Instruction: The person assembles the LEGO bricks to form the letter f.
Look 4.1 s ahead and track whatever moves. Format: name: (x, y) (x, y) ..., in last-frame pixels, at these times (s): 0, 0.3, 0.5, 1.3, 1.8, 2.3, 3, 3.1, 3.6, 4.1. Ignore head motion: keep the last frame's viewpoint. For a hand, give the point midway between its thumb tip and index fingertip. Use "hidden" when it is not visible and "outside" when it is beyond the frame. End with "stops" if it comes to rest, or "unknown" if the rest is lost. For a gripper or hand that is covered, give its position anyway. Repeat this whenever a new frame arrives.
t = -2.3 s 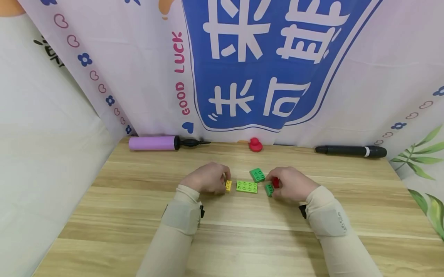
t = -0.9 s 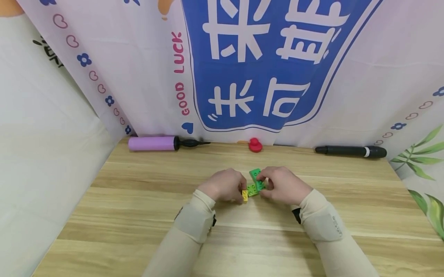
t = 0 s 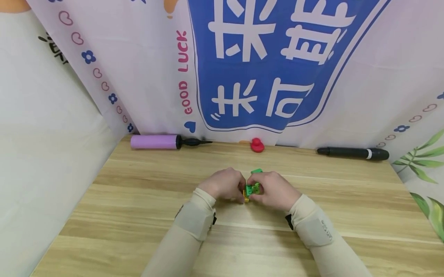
right hand: (243, 191) (242, 192) (242, 193) (241, 195) (241, 195) (238, 194) (246, 185) (255, 181) (261, 183) (255, 187)

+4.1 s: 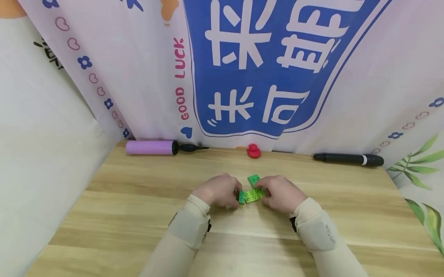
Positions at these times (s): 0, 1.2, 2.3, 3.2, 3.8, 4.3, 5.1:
long lime green plate: (255, 195) (255, 197) (248, 190) (246, 193) stops
left hand: (232, 202) (232, 203) (232, 189) (229, 199) stops
right hand: (252, 192) (250, 197) (245, 192) (243, 194) stops

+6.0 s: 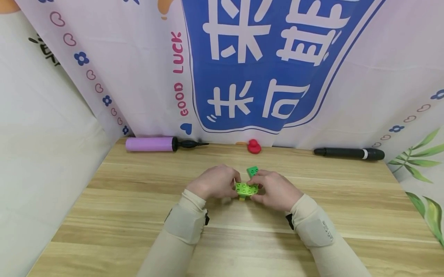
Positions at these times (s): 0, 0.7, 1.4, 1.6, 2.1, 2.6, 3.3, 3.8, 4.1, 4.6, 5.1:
small red brick: hidden (274, 184) (274, 184) (274, 184) (274, 184) (275, 184) (262, 181) (252, 184) stops
right hand: (243, 191) (260, 182) (269, 181) (268, 182) (267, 184) (268, 185) (254, 183) (244, 186) (244, 189) stops

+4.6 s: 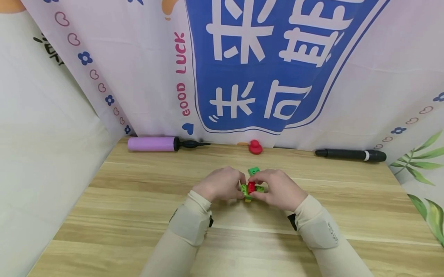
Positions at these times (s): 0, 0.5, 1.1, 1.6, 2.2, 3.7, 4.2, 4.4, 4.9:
wide green brick: (254, 172) (254, 172) (254, 172) (254, 172) (254, 172) (254, 172) (263, 182) (266, 184) (269, 181)
right hand: (244, 191) (244, 190) (243, 190) (243, 189) (243, 190) (255, 173) (260, 186) (261, 186) (261, 181)

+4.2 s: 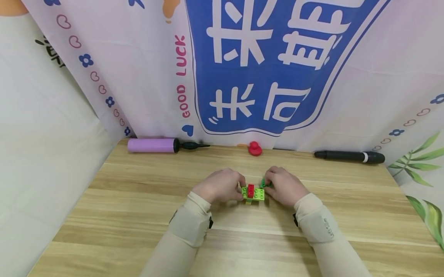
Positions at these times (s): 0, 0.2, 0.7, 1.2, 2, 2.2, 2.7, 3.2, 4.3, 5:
left hand: (238, 193) (238, 194) (238, 194) (238, 194) (238, 194) (238, 194) (238, 193) (238, 193) (245, 188) (244, 188)

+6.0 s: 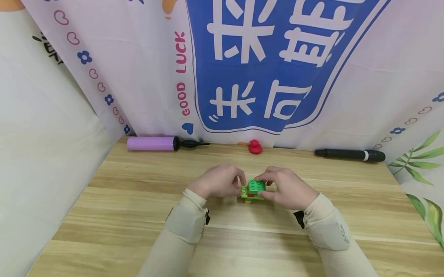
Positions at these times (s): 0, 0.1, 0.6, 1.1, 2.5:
small red brick: (250, 195) (251, 195) (251, 189) (253, 186) (250, 185)
right hand: (250, 188) (251, 187) (250, 178) (249, 184) (248, 184)

